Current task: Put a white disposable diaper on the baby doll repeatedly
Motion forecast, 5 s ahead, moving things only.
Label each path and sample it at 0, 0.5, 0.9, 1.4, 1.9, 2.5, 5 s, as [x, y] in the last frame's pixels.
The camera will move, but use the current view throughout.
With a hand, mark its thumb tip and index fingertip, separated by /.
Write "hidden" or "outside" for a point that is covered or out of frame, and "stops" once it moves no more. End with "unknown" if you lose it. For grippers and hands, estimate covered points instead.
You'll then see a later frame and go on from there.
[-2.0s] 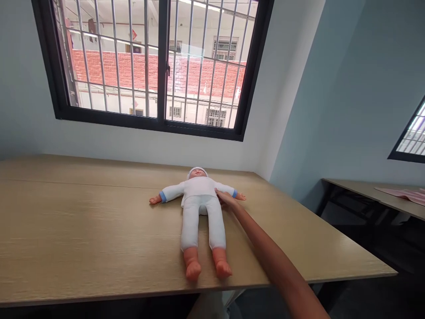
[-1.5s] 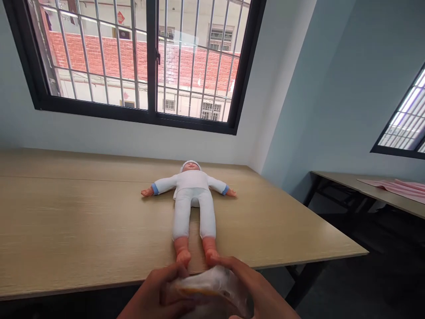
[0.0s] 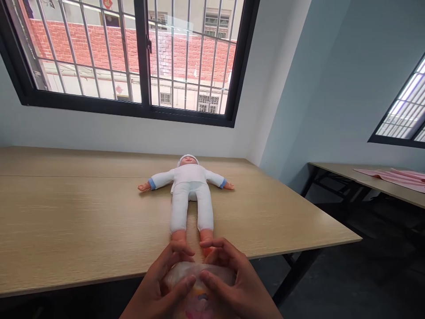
white disposable diaper: [198, 292] [200, 293] [199, 292] [210, 280] [204, 272] [305, 181] [187, 209]
left hand: [196, 273]/[192, 261] [199, 270]/[192, 269] [198, 269]/[190, 266] [160, 237]/[159, 230] [181, 221]/[194, 226] [172, 182]/[197, 193] [171, 237]/[199, 236]
right hand: [202, 276]/[201, 250] [206, 273]/[208, 256] [201, 306]/[203, 286] [225, 278]/[221, 271] [222, 275]/[208, 247] [314, 140]/[324, 148] [216, 252]/[205, 248]

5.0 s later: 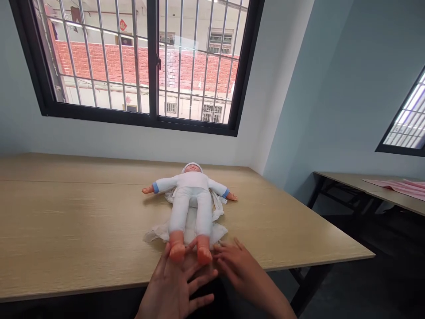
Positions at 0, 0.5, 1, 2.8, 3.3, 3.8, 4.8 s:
white disposable diaper: [191, 217] [191, 220] [192, 224] [196, 190] stops
left hand: [175, 245]/[202, 245] [192, 227]/[194, 225] [166, 221]/[173, 225] [178, 187]/[178, 191] [183, 184]/[184, 184] [184, 188]/[185, 189] [174, 181]/[174, 178]
right hand: [220, 264]/[208, 259] [194, 225]/[191, 219] [218, 220]/[204, 222] unknown

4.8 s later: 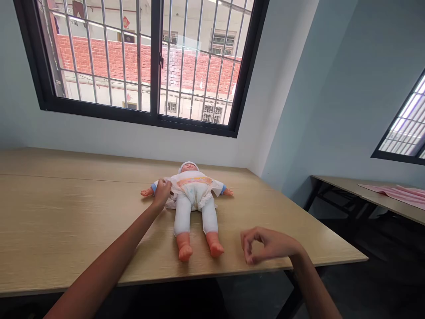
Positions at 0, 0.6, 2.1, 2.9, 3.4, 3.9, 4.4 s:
left hand: [173, 180]/[173, 177] [211, 199]/[214, 191] [193, 207]/[212, 204] stops
right hand: [246, 260]/[249, 260] [208, 186]/[211, 193] [209, 190]/[204, 189] [213, 198]/[213, 194] [210, 209]/[207, 200] [212, 199]/[214, 192] [213, 187]/[216, 183]

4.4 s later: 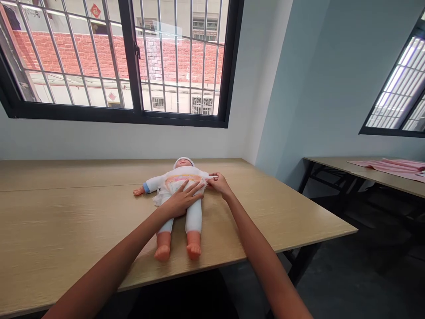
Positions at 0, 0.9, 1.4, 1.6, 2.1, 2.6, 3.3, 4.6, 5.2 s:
left hand: [188, 203]/[203, 201] [209, 196]/[208, 193] [208, 194]/[211, 194] [208, 194]/[214, 194] [210, 198]/[211, 193] [208, 193]/[207, 185] [206, 191]/[203, 190] [201, 187]/[202, 188] [159, 198]/[159, 199]
right hand: [206, 181]/[209, 176] [212, 184]/[212, 179] [202, 179]/[204, 174] [199, 181]/[198, 175] [198, 166]/[197, 169] [202, 176]/[203, 174] [199, 180]/[197, 173] [201, 172]/[196, 174] [156, 208]/[157, 200]

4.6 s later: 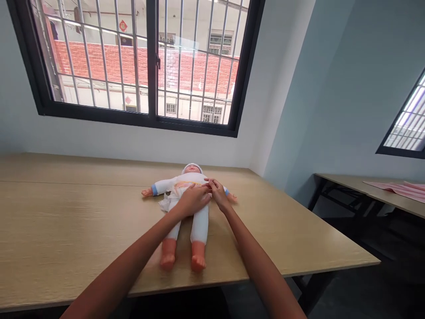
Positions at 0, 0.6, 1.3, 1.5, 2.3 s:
left hand: [209, 196]/[210, 196] [166, 203]/[165, 203] [160, 195]/[157, 197] [160, 194]/[158, 197] [178, 189]/[175, 192]
right hand: [210, 180]/[205, 182] [162, 212]/[164, 204] [173, 189]/[175, 187] [164, 195]/[162, 196] [170, 198]/[176, 188]

